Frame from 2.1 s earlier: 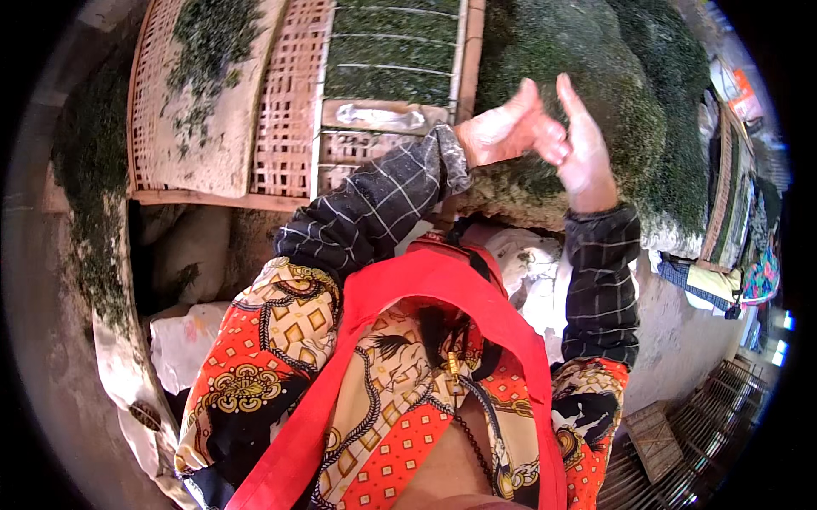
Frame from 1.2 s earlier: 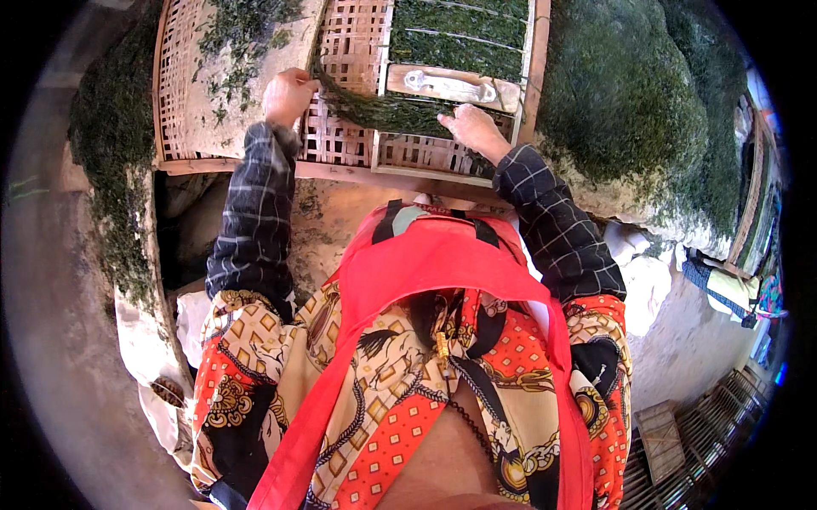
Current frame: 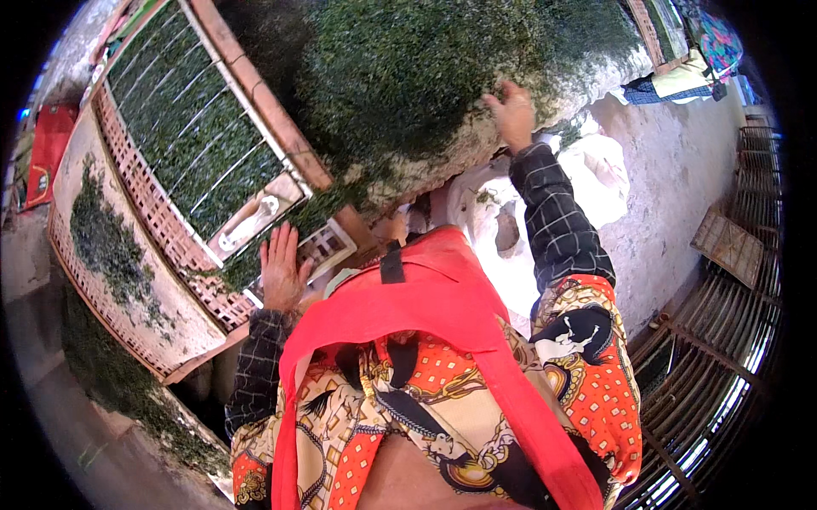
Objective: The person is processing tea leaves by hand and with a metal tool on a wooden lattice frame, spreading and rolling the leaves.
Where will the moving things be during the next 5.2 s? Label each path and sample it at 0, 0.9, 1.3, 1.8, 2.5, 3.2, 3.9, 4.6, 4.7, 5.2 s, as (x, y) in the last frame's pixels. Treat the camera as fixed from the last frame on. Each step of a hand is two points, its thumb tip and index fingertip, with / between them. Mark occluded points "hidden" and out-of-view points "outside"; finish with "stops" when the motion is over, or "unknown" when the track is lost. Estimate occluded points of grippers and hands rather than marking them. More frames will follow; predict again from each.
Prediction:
bunch of green tea leaves: (283, 235) (290, 245) (297, 218) (274, 230) (282, 220) (280, 220) (293, 208) stops
left hand: (306, 262)/(293, 230) (304, 276)/(288, 247) (315, 249)/(303, 214) (288, 232)/(285, 211) (282, 228)/(275, 215) (259, 248)/(252, 231) (260, 234)/(257, 220) (290, 246)/(273, 223) (292, 243)/(275, 220) (359, 212)/(339, 181)
right hand: (486, 97)/(502, 83) (521, 66)/(536, 51) (560, 56)/(566, 46) (391, 115)/(379, 98) (292, 218)/(284, 208) (272, 265)/(252, 245) (279, 261)/(267, 244) (299, 224)/(287, 214) (317, 209)/(303, 200) (354, 169)/(343, 157)

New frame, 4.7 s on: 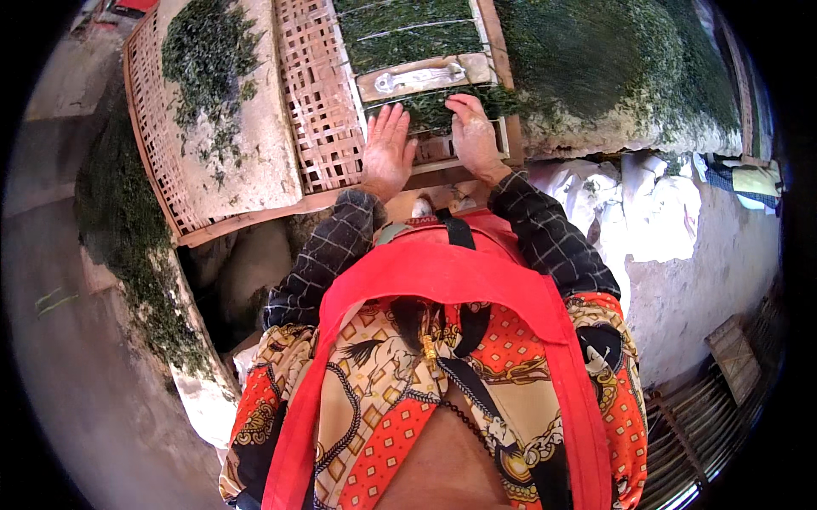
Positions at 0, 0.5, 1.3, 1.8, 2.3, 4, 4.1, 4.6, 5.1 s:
wooden press block with metal handle: (423, 78) (423, 78) (423, 78) (422, 77) (434, 108) (554, 93) stops
bunch of green tea leaves: hidden hidden hidden hidden hidden outside outside (618, 4) outside
left hand: (413, 145)/(409, 112) (492, 144)/(486, 106) (479, 147)/(485, 130) (409, 128)/(412, 107) (401, 139)/(388, 109) unknown
right hand: (459, 120)/(449, 104) (508, 100)/(502, 85) (474, 103)/(477, 95) (414, 83)/(409, 71) (414, 127)/(414, 113) (646, 69)/(641, 63) (662, 56)/(657, 48) (640, 23)/(599, 12) outside/(592, 3)

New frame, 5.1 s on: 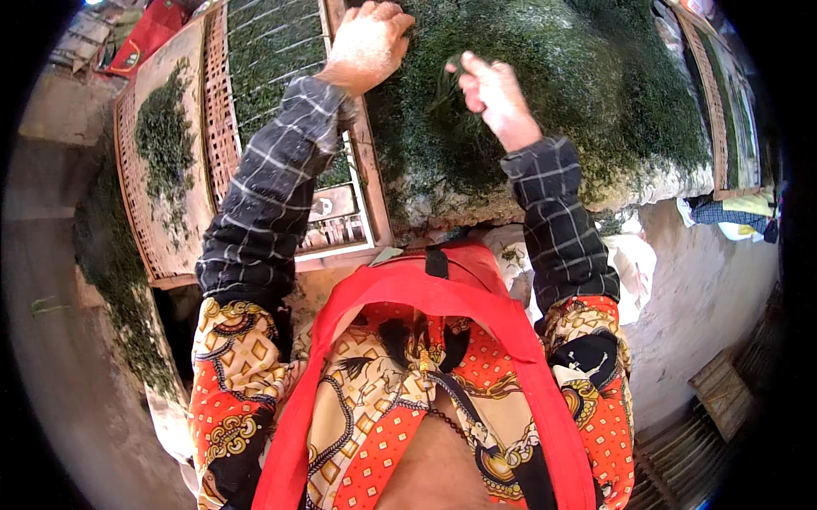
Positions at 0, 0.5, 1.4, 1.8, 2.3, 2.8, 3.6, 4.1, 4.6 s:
bunch of green tea leaves: (428, 64) hidden hidden (436, 115) (323, 214) (343, 222) (359, 224) (352, 229) (350, 230)
left hand: (410, 43)/(413, 17) (499, 62)/(488, 41) (421, 102)/(415, 95) (395, 106)/(449, 111) (264, 194)/(268, 195) (262, 207)/(255, 212) (374, 248)/(382, 219) (357, 256)/(364, 227) unknown
right hand: (467, 53)/(464, 70) outside unknown

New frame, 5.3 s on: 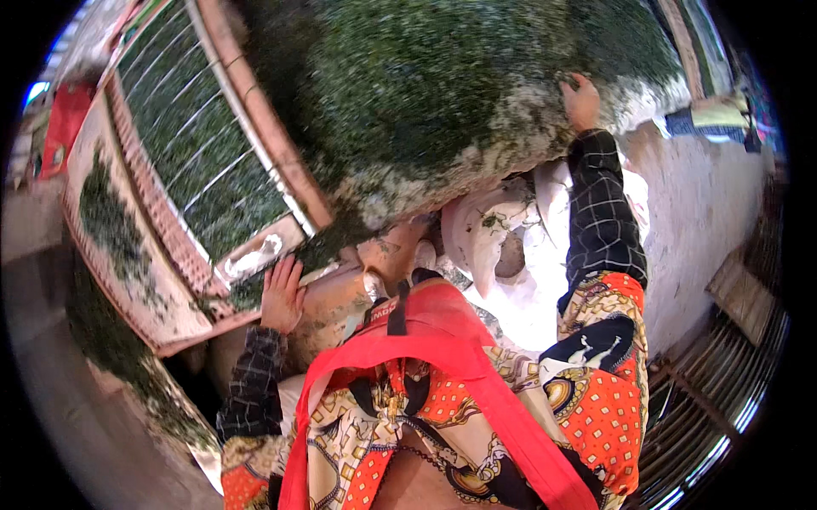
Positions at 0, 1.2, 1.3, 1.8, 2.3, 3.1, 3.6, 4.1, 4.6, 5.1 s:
wooden press block with metal handle: (258, 252) (258, 252) (258, 252) (258, 252) (258, 252) (258, 252) (258, 252) (258, 252) (258, 252) (236, 274)
bunch of green tea leaves: (288, 266) (271, 267) (274, 266) (270, 272) (276, 262) (271, 264) (278, 263) (268, 269) (271, 268) (261, 283)
left hand: (302, 290)/(297, 263) (263, 276)/(257, 269) (254, 278)/(249, 271) (245, 293)/(238, 280) (242, 287)/(235, 274) (267, 291)/(257, 276) (336, 279)/(319, 248) (334, 276)/(329, 251) (326, 278)/(325, 261) (261, 275)/(220, 263)
right hand: (557, 85)/(563, 76) (291, 259)/(288, 254) (307, 252)/(302, 244) (267, 301)/(254, 283) (264, 298)/(252, 281) (272, 279)/(274, 272) (340, 245)/(317, 224) (290, 259)/(288, 255) (298, 261)/(298, 251) (250, 265)/(240, 248)

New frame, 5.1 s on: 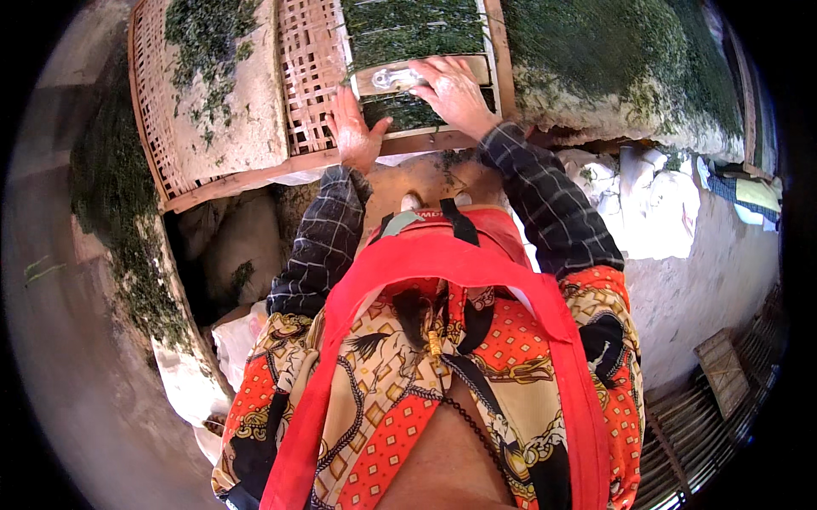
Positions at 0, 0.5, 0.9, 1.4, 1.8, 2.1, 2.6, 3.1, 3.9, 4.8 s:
wooden press block with metal handle: (420, 75) (427, 110) (452, 110) (428, 109) (536, 24) (560, 57) stops
ladder-like metal mould frame: (414, 28) (414, 28) (414, 28) (414, 28) (414, 28) (414, 28) (414, 28) (414, 28) (414, 28) outside
pale board with loose tea leaves: (214, 57) (214, 57) (214, 57) (214, 57) (214, 57) (214, 57) (184, 47) (176, 46) (207, 45) (205, 44)
left hand: (389, 123)/(346, 90) (398, 149)/(388, 114) (473, 61)/(471, 45) (377, 84)/(368, 67) (293, 213)/(278, 204) (248, 196)/(233, 194) (195, 154)/(195, 158) (178, 151)/(185, 163) (179, 152)/(173, 172) (415, 121)/(414, 125)
right hand: (421, 85)/(420, 62) (420, 121)/(414, 107) (479, 128)/(485, 114) (436, 110)/(437, 106) (559, 46)/(562, 36) (501, 31)/(500, 17) (286, 74)/(300, 44) (300, 39)/(308, 42) (255, 70)/(266, 58) (531, 114)/(539, 112)

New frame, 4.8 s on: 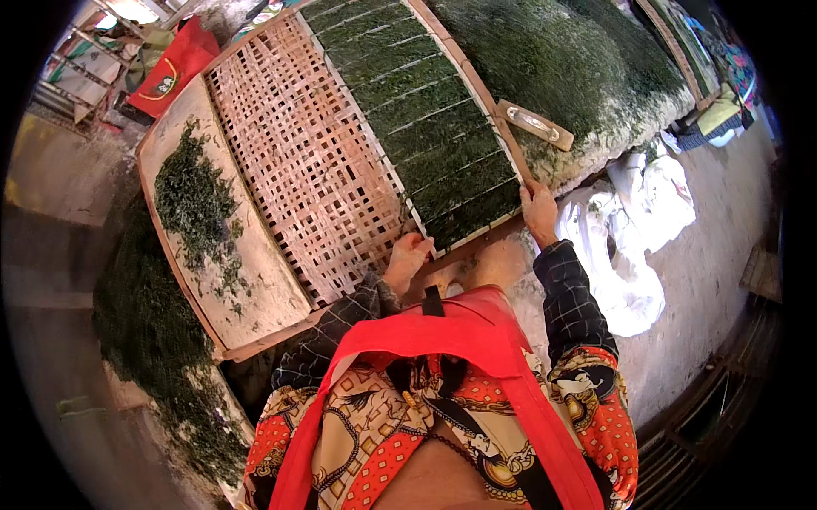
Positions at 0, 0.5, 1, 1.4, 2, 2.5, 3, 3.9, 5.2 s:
ladder-like metal mould frame: (406, 102) (420, 98) (432, 92) (452, 55) (347, 93) (306, 160) (310, 185) (284, 160) (284, 160)
pale board with loose tea leaves: (211, 210) (211, 210) (211, 210) (211, 210) (211, 210) (211, 210) (211, 210) (211, 210) (210, 237)
left hand: (430, 239)/(428, 240) (424, 209)/(420, 240) (404, 180)/(411, 202) (380, 103)/(385, 134) (284, 176)/(294, 194) (308, 258)/(307, 267) (303, 274)/(294, 278) (251, 303)/(251, 301) (222, 313)/(219, 313)
right hand: (524, 187)/(529, 181) (535, 164)/(524, 164) (562, 142)/(540, 112) (596, 89)/(575, 43) (484, 119)/(460, 81) (417, 220)/(403, 197) (370, 231)/(361, 209) (253, 124)/(250, 127) (270, 214)/(268, 191)

